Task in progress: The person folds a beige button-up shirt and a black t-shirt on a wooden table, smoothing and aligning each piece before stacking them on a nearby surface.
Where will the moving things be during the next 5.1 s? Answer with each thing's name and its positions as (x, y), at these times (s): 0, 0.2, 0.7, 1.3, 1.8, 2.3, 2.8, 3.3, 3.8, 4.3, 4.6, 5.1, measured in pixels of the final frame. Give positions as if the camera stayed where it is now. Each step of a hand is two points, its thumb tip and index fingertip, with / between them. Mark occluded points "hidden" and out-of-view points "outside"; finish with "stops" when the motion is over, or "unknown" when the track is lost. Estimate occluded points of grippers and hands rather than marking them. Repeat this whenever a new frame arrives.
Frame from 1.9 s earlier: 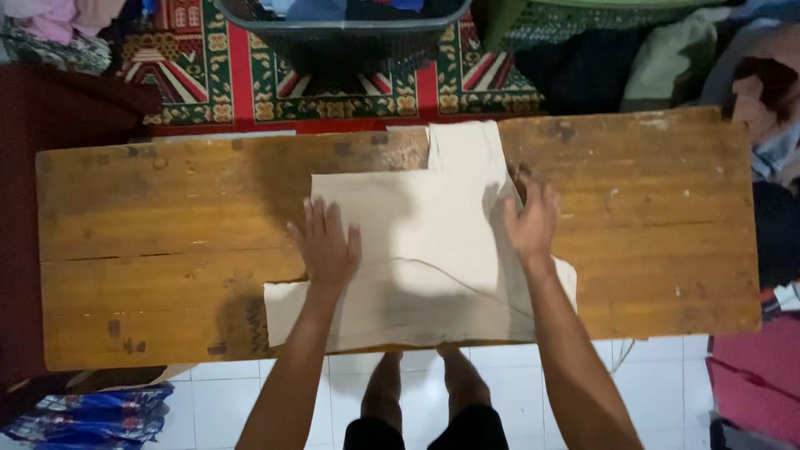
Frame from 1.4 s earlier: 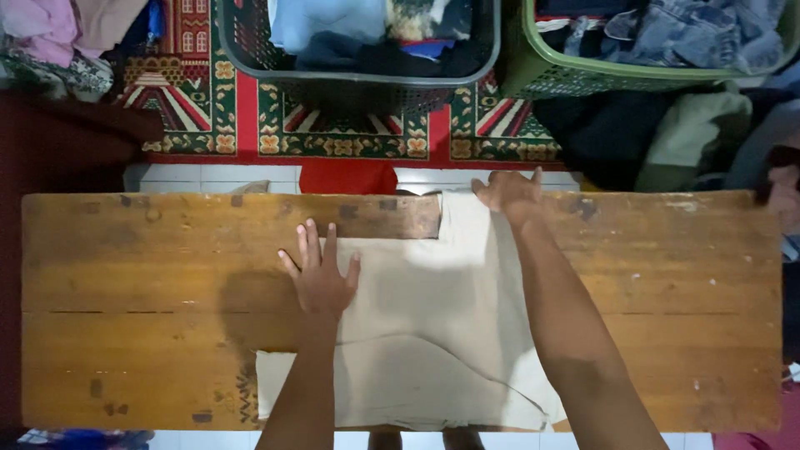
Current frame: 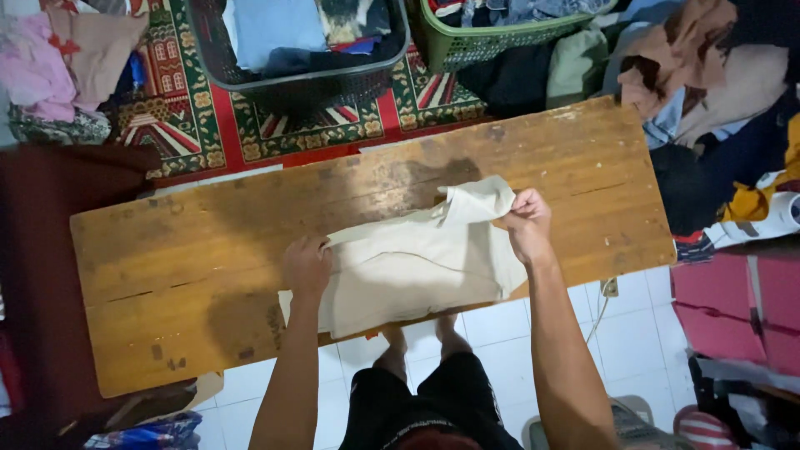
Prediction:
beige button-up shirt: (412, 265) (411, 279) (408, 281) (412, 282) (411, 280) (409, 278) (412, 283) (415, 278) (405, 280) (399, 279) (401, 278) (415, 281)
left hand: (327, 248)/(326, 242) (335, 273)/(333, 266) (341, 303)/(341, 293) (343, 308)/(343, 299) (344, 316)/(345, 310) (373, 308)/(369, 298) (424, 305)/(428, 301) (385, 311)/(364, 293) (320, 320)/(303, 321) (298, 321)/(292, 308) (345, 348)/(345, 328) (403, 383)/(410, 365)
right hand: (495, 216)/(517, 207) (502, 257)/(525, 251) (496, 322)/(509, 311) (492, 325)/(501, 315) (494, 332)/(504, 313) (458, 336)/(450, 340) (456, 337)/(441, 335) (450, 300)/(434, 293) (442, 279)/(438, 266) (445, 262)/(440, 248) (462, 263)/(460, 256) (481, 283)/(474, 276)

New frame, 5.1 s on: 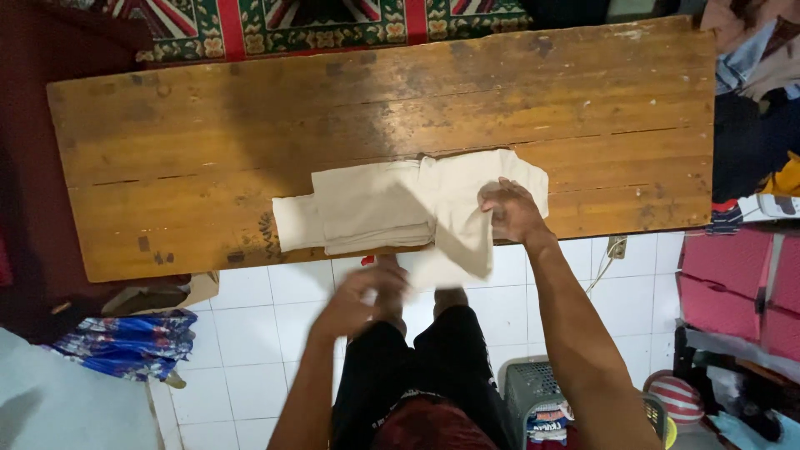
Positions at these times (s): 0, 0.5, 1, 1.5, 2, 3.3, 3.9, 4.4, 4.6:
beige button-up shirt: (419, 206) (410, 201) (405, 198) (416, 196) (429, 197) (417, 193) (422, 195) (415, 195) (410, 195)
left hand: (393, 302)/(403, 285) (287, 223)/(281, 208) (290, 214)/(292, 194) (381, 194)/(363, 164) (428, 154)/(413, 146) (395, 152)/(392, 142) (393, 203)/(384, 167) (381, 212)/(372, 183) (345, 211)/(329, 182)
right hand: (489, 218)/(483, 210) (472, 181)/(466, 167) (464, 161)/(461, 156) (466, 170)/(479, 142) (475, 164)/(499, 137) (474, 163)/(498, 136) (468, 178)/(485, 151) (434, 202)/(441, 175) (464, 195)/(478, 168)

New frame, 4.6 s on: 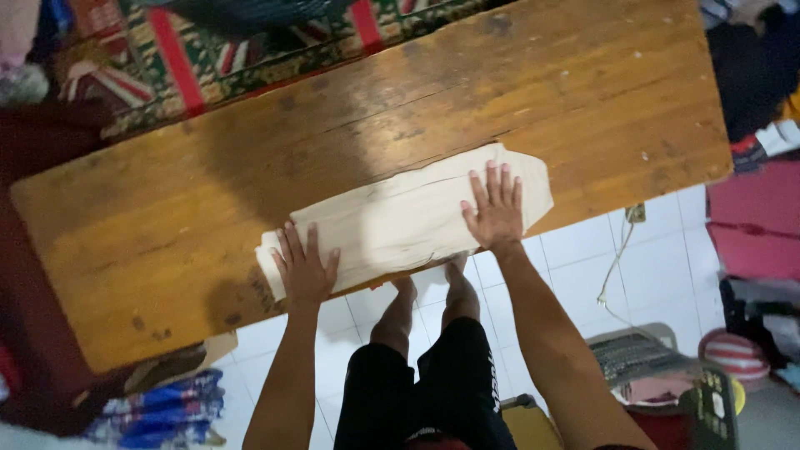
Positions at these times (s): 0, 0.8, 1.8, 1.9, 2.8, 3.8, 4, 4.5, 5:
beige button-up shirt: (402, 220) (412, 223) (440, 216) (445, 213) (449, 206) stops
left hand: (339, 252)/(315, 226) (325, 279)/(323, 290) (402, 277)/(395, 270) (408, 278)/(403, 276) (395, 224)/(380, 197) (374, 230)/(356, 207) (380, 231)/(349, 211) (372, 231)/(349, 216) (383, 239)/(361, 218)
right hand: (460, 207)/(469, 175) (327, 276)/(314, 249) (366, 238)/(372, 207) (385, 236)/(390, 205) (399, 241)/(401, 186) (420, 218)/(436, 177) (397, 237)/(417, 177) (415, 210)/(431, 168) (406, 222)/(403, 195)

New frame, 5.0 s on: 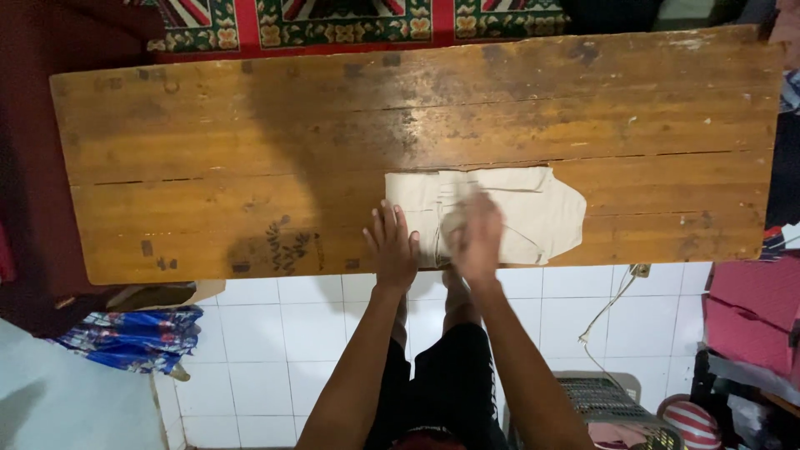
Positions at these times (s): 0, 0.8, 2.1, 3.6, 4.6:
beige button-up shirt: (494, 215) (535, 219) (547, 209) (263, 410) outside
left hand: (415, 230)/(398, 205) (472, 230)/(476, 218) (523, 231)/(500, 222) outside/(214, 448) outside
right hand: (450, 223)/(451, 195) (473, 223)/(488, 197) (546, 219)/(543, 211) (377, 347)/(364, 338) (2, 276)/(28, 274)

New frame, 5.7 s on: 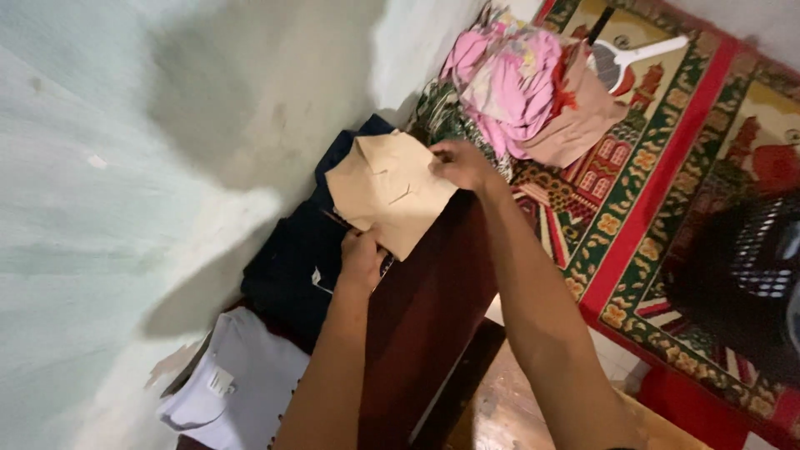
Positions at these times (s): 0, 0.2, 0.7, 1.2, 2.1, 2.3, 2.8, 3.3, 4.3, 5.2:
left hand: (384, 219)/(372, 219) (377, 215)/(369, 214) (409, 250)/(377, 245) (408, 235)/(391, 230) (423, 216)/(399, 177) (426, 219)/(400, 186) (426, 224)/(397, 186) (388, 448)/(378, 403) outside outside
right hand: (432, 172)/(426, 151) (434, 163)/(432, 144) (477, 188)/(477, 181) (447, 212)/(448, 204) (416, 192)/(416, 167) (408, 189)/(404, 158) (405, 192)/(403, 157) (412, 354)/(422, 311) outside outside

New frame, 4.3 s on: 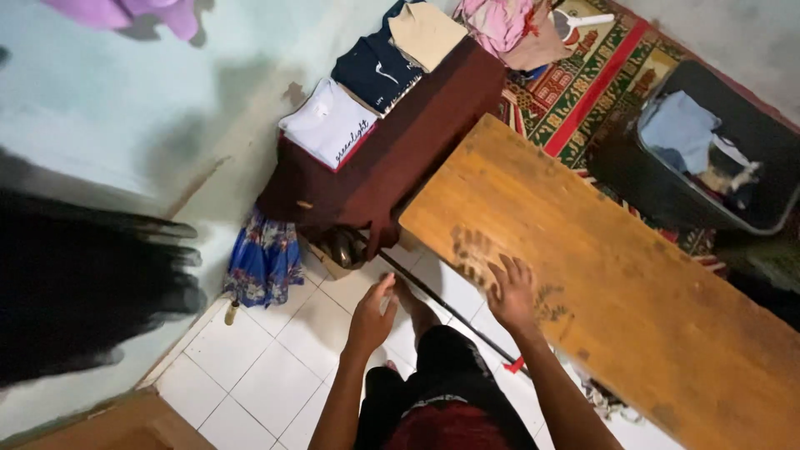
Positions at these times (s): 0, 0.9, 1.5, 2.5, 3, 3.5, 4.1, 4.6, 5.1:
left hand: (393, 296)/(392, 269) (662, 442)/(666, 427) outside outside outside outside outside outside outside
right hand: (491, 286)/(489, 262) outside outside outside outside outside outside outside outside

